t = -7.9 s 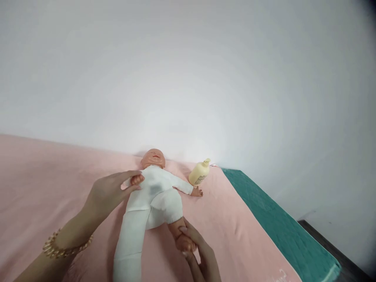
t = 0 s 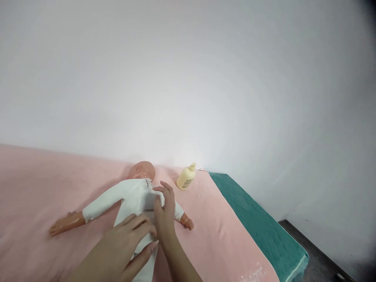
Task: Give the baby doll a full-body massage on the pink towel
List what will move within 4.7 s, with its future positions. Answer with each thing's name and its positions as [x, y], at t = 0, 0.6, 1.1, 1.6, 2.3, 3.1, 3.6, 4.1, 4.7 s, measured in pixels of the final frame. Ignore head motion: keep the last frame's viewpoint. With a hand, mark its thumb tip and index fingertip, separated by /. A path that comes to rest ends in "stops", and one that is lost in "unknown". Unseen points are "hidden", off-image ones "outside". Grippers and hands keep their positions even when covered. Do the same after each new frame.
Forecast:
right hand: [158, 199]/[152, 192] [157, 249]/[148, 246] [155, 244]/[146, 240] [160, 234]/[149, 237] [151, 230]/[144, 233] [150, 227]/[145, 222] [150, 199]/[146, 194] [150, 194]/[144, 196] [148, 196]/[144, 196]

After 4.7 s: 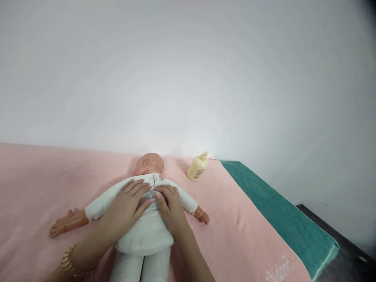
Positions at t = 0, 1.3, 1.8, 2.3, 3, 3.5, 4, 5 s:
left hand: [152, 198]/[152, 188] [147, 197]/[149, 181] unknown
right hand: [157, 192]/[152, 191] [152, 191]/[151, 181] [179, 210]/[168, 218] [164, 238]/[152, 247] [158, 223]/[148, 231] [163, 210]/[154, 215] [167, 206]/[161, 198] [159, 188]/[153, 190]

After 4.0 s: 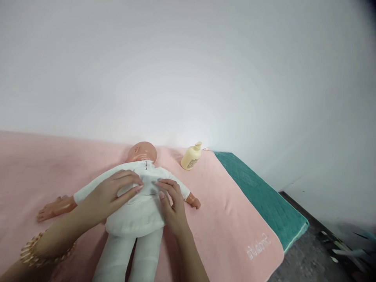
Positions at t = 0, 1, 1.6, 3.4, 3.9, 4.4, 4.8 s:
left hand: [141, 187]/[142, 188] [139, 182]/[142, 176] [138, 182]/[141, 174] unknown
right hand: [159, 192]/[154, 185] [152, 176]/[146, 177] [148, 180]/[145, 173] [155, 236]/[146, 225] [155, 238]/[148, 223] [153, 233]/[145, 220] [152, 232]/[147, 217]

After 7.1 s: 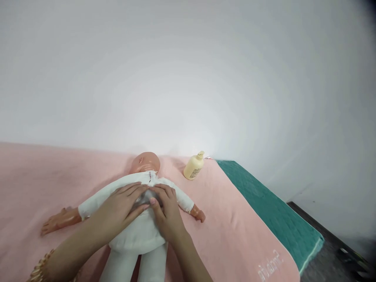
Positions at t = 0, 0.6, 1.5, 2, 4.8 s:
right hand: [151, 198]/[148, 190] [155, 194]/[151, 189] [151, 196]/[150, 186] [150, 196]/[150, 184] [160, 243]/[153, 240]

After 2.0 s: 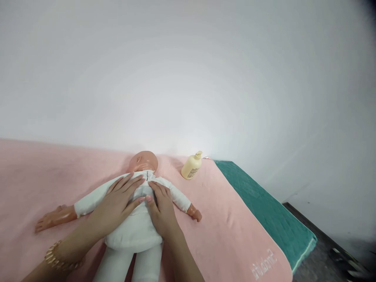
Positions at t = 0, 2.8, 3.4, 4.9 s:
right hand: [147, 194]/[147, 182] [155, 241]/[148, 238] [156, 241]/[150, 233] [158, 235]/[150, 229]

